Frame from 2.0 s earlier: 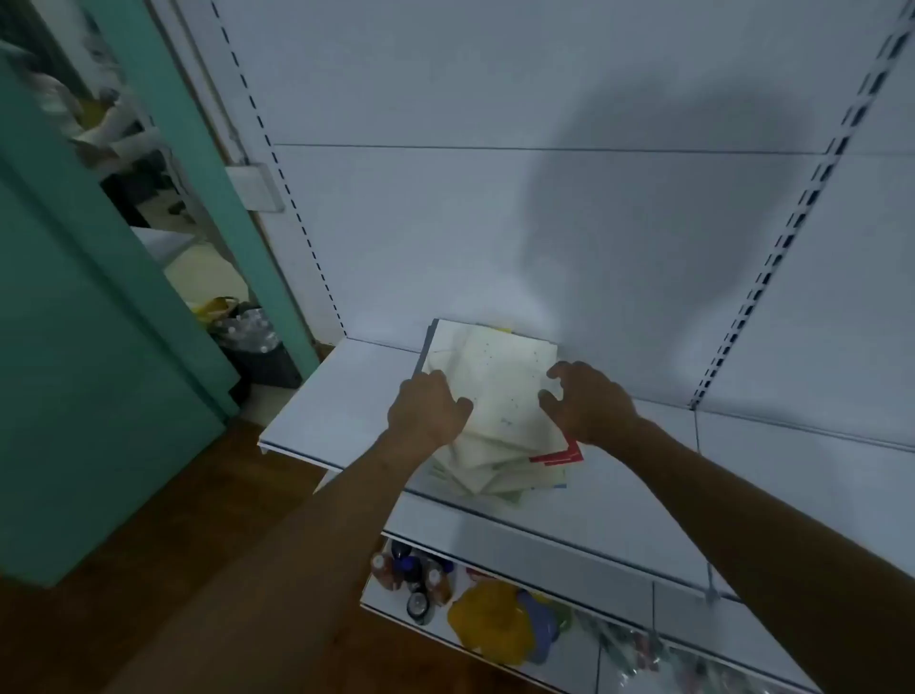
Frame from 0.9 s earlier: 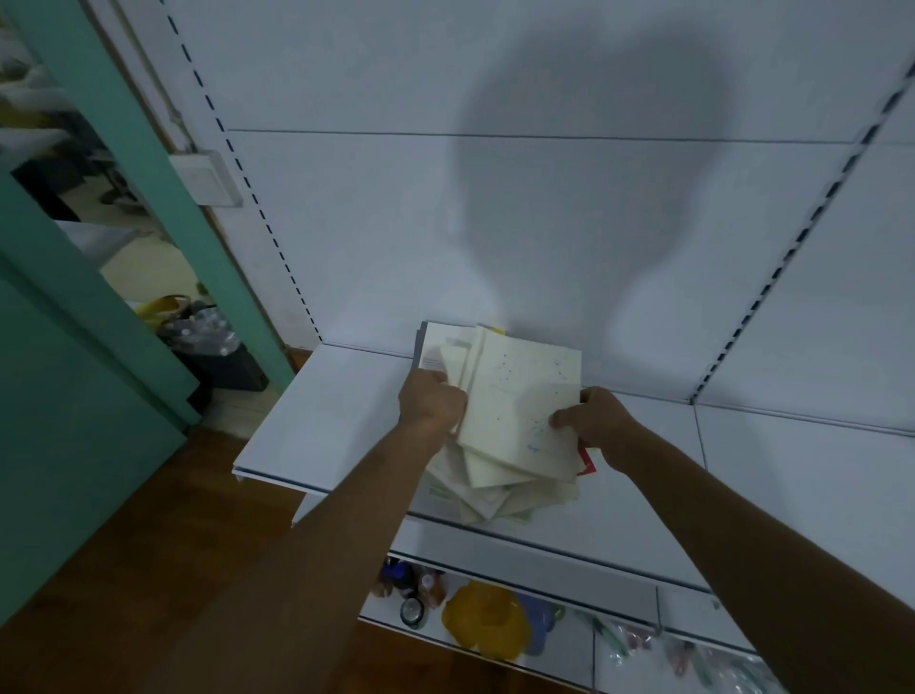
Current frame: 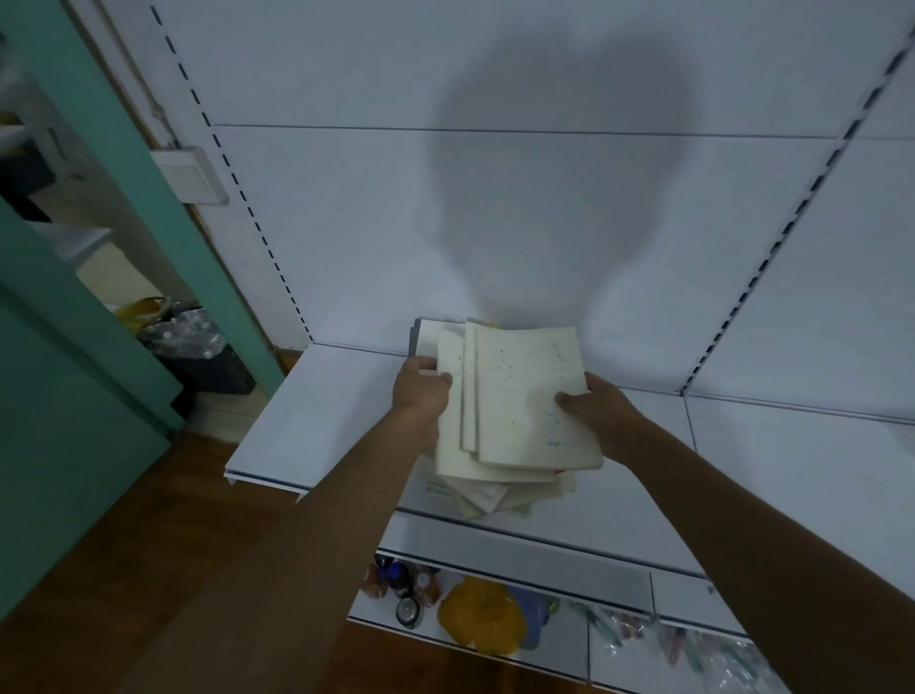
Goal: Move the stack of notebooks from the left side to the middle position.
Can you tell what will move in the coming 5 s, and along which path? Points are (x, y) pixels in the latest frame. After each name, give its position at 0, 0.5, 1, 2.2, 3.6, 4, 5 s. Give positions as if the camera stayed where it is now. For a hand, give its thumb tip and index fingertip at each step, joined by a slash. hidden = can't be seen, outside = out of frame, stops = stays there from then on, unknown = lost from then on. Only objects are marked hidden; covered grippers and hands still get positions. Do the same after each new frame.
cream speckled notebook stack: (525, 399) (515, 373) (690, 398) (810, 475) (711, 457) (669, 449) (658, 451)
left hand: (448, 378)/(444, 365) (468, 336)/(476, 340) (633, 402)/(634, 360) (787, 445)/(748, 426) (696, 429)/(653, 419) (669, 437)/(616, 411) (449, 401)/(417, 399)
right hand: (555, 397)/(555, 381) (546, 375)/(551, 364) (727, 411)/(718, 371) (859, 455)/(852, 451) (758, 444)/(749, 430) (717, 441)/(704, 442) (501, 328)/(495, 331)

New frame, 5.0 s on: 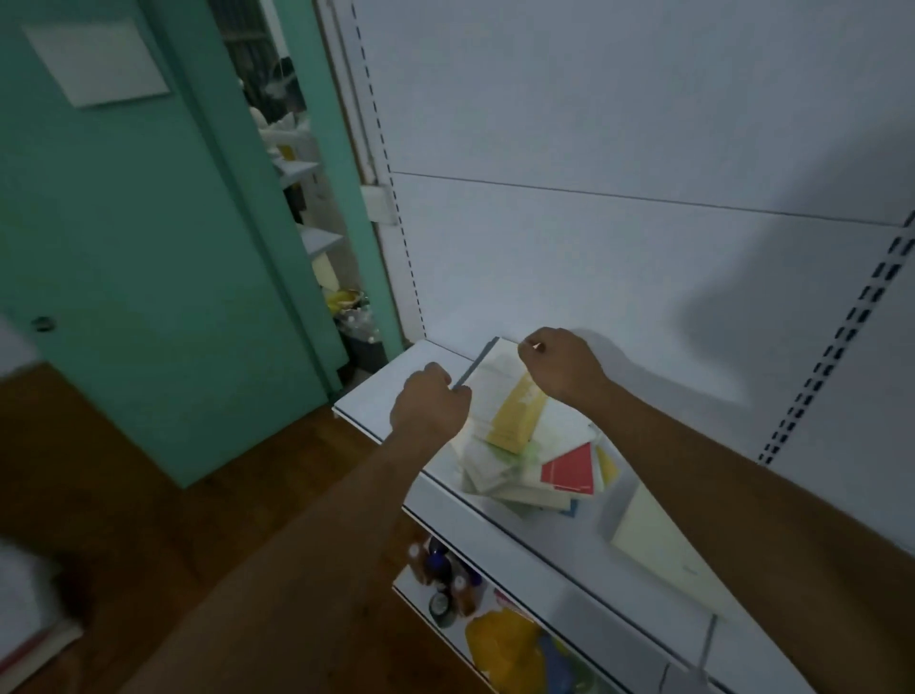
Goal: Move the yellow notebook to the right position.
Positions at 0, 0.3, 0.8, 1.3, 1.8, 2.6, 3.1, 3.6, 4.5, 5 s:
white notebook with yellow stripe: (500, 398) (500, 398) (500, 398) (501, 394) (515, 374) (518, 361) (583, 370) outside outside outside
left hand: (462, 384)/(445, 378) (422, 355)/(412, 355) (467, 375)/(450, 388) (464, 388)/(460, 383) (472, 382)/(475, 360) (481, 357)/(484, 352) (540, 355)/(545, 354) outside outside outside/(910, 568)
right hand: (521, 342)/(523, 346) (473, 319)/(478, 326) (532, 370)/(543, 386) (526, 407)/(535, 420) (542, 374)/(546, 378) (537, 378)/(521, 371) (619, 387)/(626, 391) outside unknown

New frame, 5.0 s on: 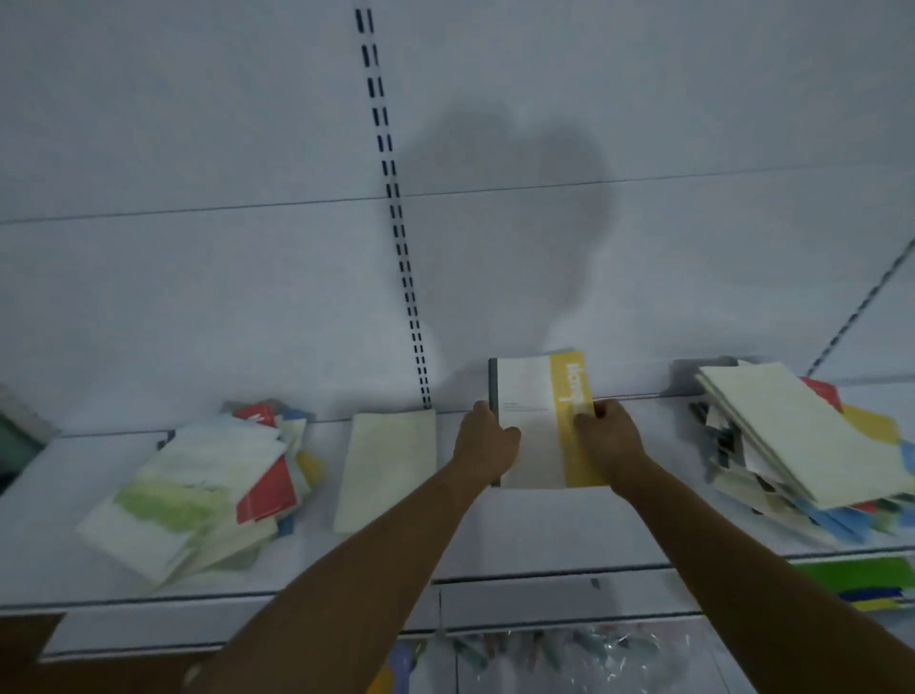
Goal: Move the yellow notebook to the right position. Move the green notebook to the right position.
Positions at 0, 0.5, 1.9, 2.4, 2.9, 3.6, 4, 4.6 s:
white notebook with yellow stripe: (545, 421) (501, 458) hidden hidden hidden (492, 465) stops
green landscape notebook: (186, 494) (186, 494) (186, 494) (186, 494) (186, 494) (184, 492) (186, 510) (205, 462)
left hand: (511, 426)/(498, 420) (488, 467)/(456, 452) outside outside (38, 518)/(22, 511) (138, 505)/(113, 496) (126, 500)/(126, 521) (141, 468)/(131, 475)
right hand: (578, 416)/(574, 419) (530, 453)/(541, 454) outside outside (146, 427)/(170, 418) (232, 487)/(244, 500) (210, 488)/(246, 480) (226, 429)/(271, 416)

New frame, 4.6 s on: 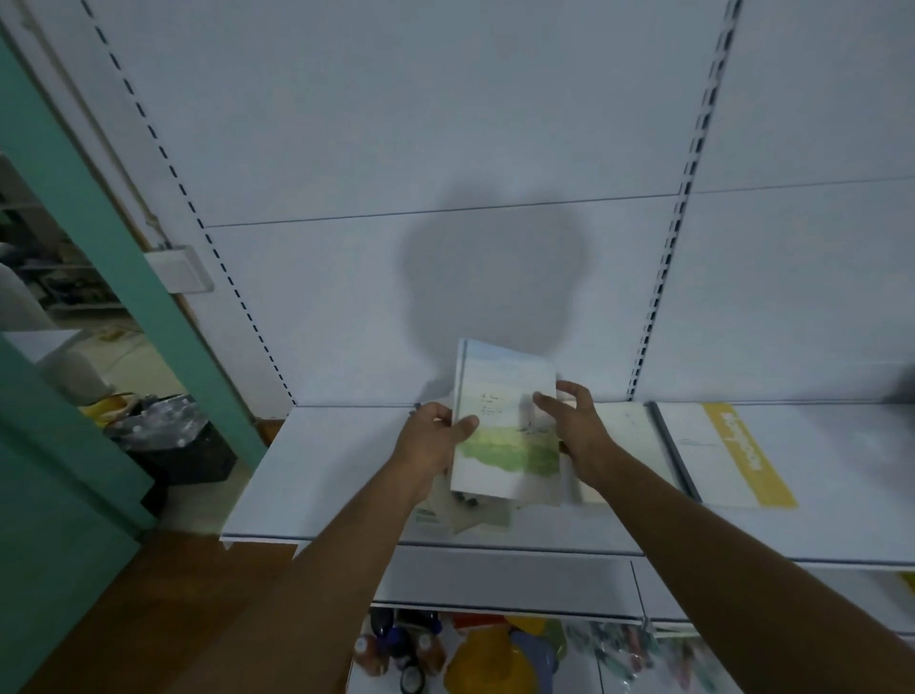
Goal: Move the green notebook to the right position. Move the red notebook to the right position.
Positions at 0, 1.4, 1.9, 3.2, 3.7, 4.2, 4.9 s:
green landscape notebook: (506, 421) outside outside (838, 444) hidden hidden hidden
left hand: (473, 418)/(461, 424) outside outside (841, 435)/(794, 423) (679, 418)/(653, 423) (393, 584)/(378, 597) (438, 448)/(423, 456)
right hand: (530, 392)/(550, 387) outside outside (851, 443)/(870, 445) (689, 386)/(681, 397) (422, 498)/(416, 497) (484, 399)/(482, 403)

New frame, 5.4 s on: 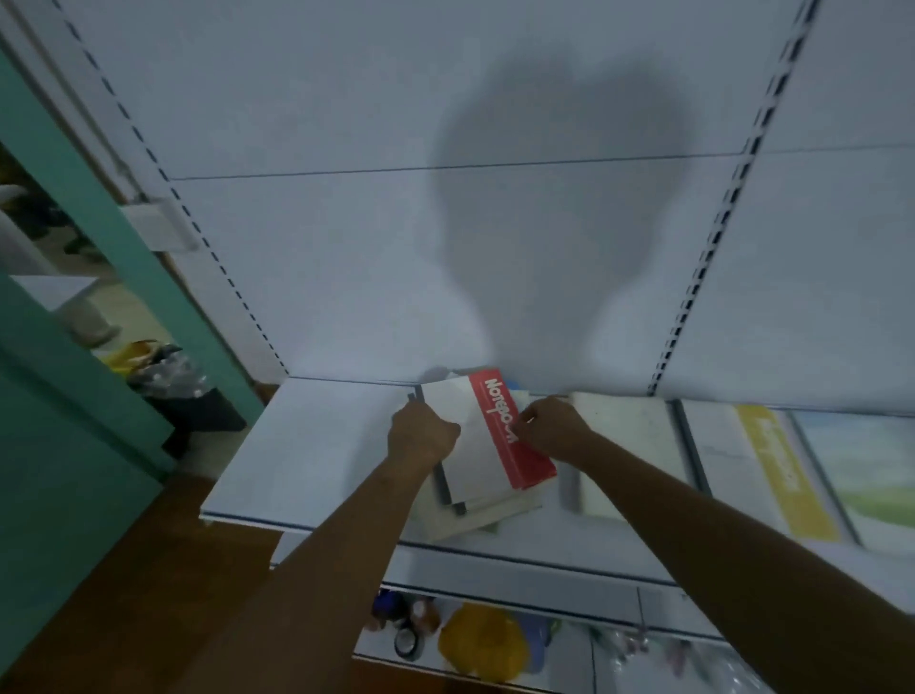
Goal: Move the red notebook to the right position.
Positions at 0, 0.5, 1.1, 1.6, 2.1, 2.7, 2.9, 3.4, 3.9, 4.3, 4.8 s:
green landscape notebook: (865, 479) (865, 479) (865, 479) (865, 479) (865, 479) (865, 479) (865, 479) (865, 479) (865, 479) (893, 470) outside
white notebook with red stripe: (486, 436) (496, 458) (563, 457) (837, 509) outside outside outside outside outside outside outside
left hand: (455, 425)/(431, 413) (448, 444)/(446, 443) (500, 445)/(497, 461) (784, 472)/(770, 454) outside (899, 481)/(879, 463) outside/(912, 463) outside outside/(892, 477) outside/(896, 477) outside
right hand: (513, 420)/(520, 434) (528, 456)/(525, 448) (599, 466)/(586, 455) (901, 543)/(866, 521) outside outside outside outside outside outside outside

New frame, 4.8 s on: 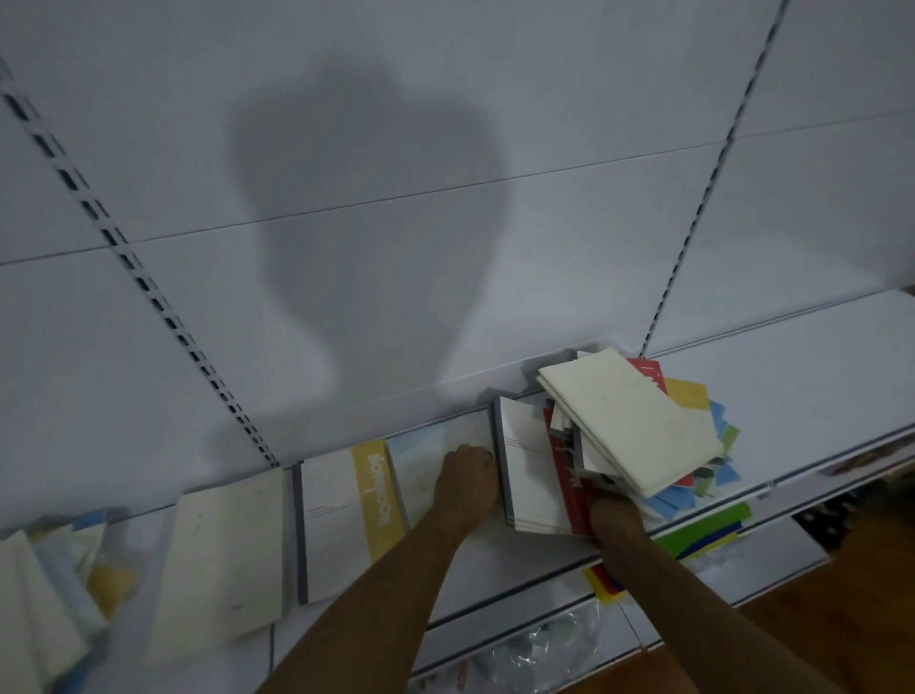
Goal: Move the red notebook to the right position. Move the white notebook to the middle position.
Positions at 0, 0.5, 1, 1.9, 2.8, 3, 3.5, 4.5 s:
green landscape notebook: (440, 472) (422, 482) (416, 494) (404, 499) (411, 500) (406, 505) (392, 511) hidden
white notebook with red stripe: (545, 468) (540, 474) (526, 478) (512, 473) (504, 473) (503, 476) (497, 481) hidden
left hand: (485, 455)/(489, 476) (471, 483)/(483, 457) (473, 491)/(478, 476) (466, 508)/(457, 478) (467, 532)/(443, 477) (419, 585)/(409, 500) (380, 554)/(363, 518) outside
right hand: (594, 480)/(580, 493) (597, 494)/(588, 502) (575, 482)/(567, 492) (549, 504)/(567, 499) (525, 510)/(536, 493) (470, 516)/(475, 495) (445, 525)/(454, 503) outside

